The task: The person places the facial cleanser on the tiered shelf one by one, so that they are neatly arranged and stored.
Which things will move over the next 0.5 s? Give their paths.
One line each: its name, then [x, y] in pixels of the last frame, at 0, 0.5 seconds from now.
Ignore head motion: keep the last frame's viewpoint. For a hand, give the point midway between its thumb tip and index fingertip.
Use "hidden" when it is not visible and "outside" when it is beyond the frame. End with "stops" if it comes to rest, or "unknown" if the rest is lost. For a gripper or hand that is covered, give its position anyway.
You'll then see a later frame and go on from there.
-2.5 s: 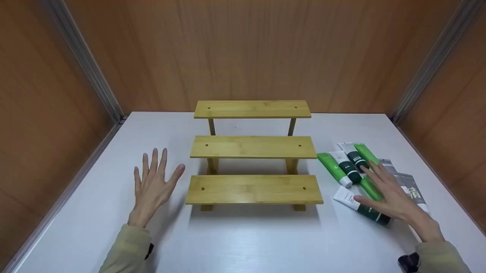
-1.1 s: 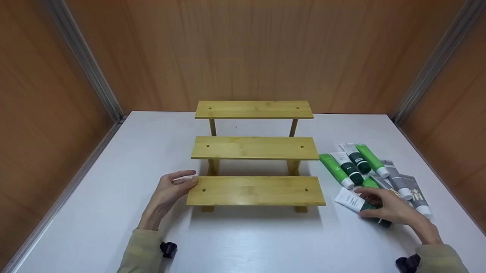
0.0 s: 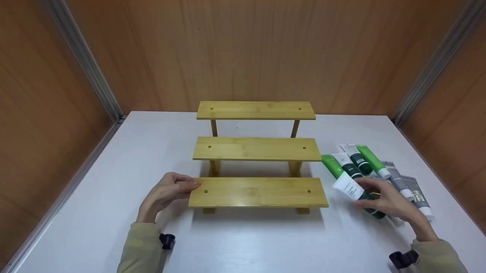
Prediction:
white and dark green cleanser tube: [359, 196] [349, 177]
right hand: [349, 193] [340, 175]

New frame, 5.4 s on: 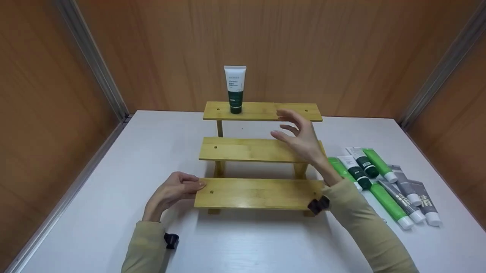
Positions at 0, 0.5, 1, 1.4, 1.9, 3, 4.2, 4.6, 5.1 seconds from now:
bright green cleanser tube with white cap: [342, 171] [342, 171] [342, 171] [342, 171] [344, 175] [345, 187] [341, 186] [342, 185] [346, 175]
right hand: [272, 123] [333, 166] [347, 182] [345, 185] [344, 191] [350, 191] [342, 191] [346, 189] [347, 183]

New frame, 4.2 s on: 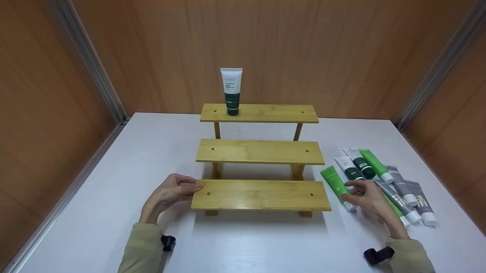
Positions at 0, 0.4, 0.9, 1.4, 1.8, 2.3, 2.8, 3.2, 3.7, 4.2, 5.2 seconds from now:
bright green cleanser tube with white cap: [338, 187] [339, 185] [343, 176] [345, 166] [344, 158] [338, 148] [327, 134] [318, 122] [304, 111] [292, 102] [274, 94]
right hand: [339, 192] [342, 190] [344, 184] [342, 174] [338, 165] [332, 154] [319, 141] [311, 131] [297, 120] [285, 111] [269, 103]

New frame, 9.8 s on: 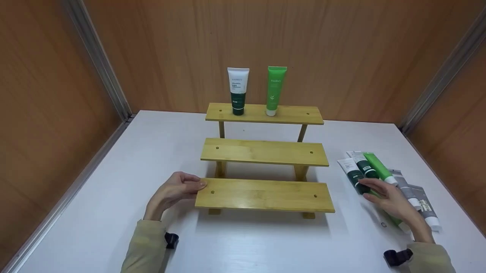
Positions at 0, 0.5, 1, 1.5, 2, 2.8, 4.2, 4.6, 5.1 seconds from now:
white and dark green cleanser tube: [354, 174] [354, 174] [351, 178] [349, 187] [350, 192] [350, 192] [353, 187] [355, 182] [357, 175]
right hand: [357, 189] [357, 186] [357, 187] [358, 195] [354, 192] [350, 192] [354, 189] [354, 184] [353, 177]

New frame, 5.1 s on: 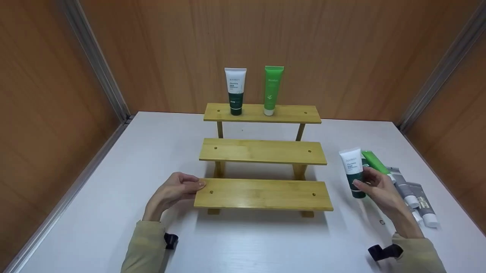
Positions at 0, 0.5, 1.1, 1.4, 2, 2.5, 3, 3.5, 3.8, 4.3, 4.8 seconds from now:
white and dark green cleanser tube: [355, 173] [351, 165] [348, 153] [345, 144] [339, 132] [328, 119] [320, 109] [313, 101] [308, 99] [304, 95] [305, 95]
right hand: [351, 175] [348, 165] [342, 153] [339, 146] [333, 132] [322, 121] [314, 112] [308, 104] [304, 102] [302, 99] [302, 98]

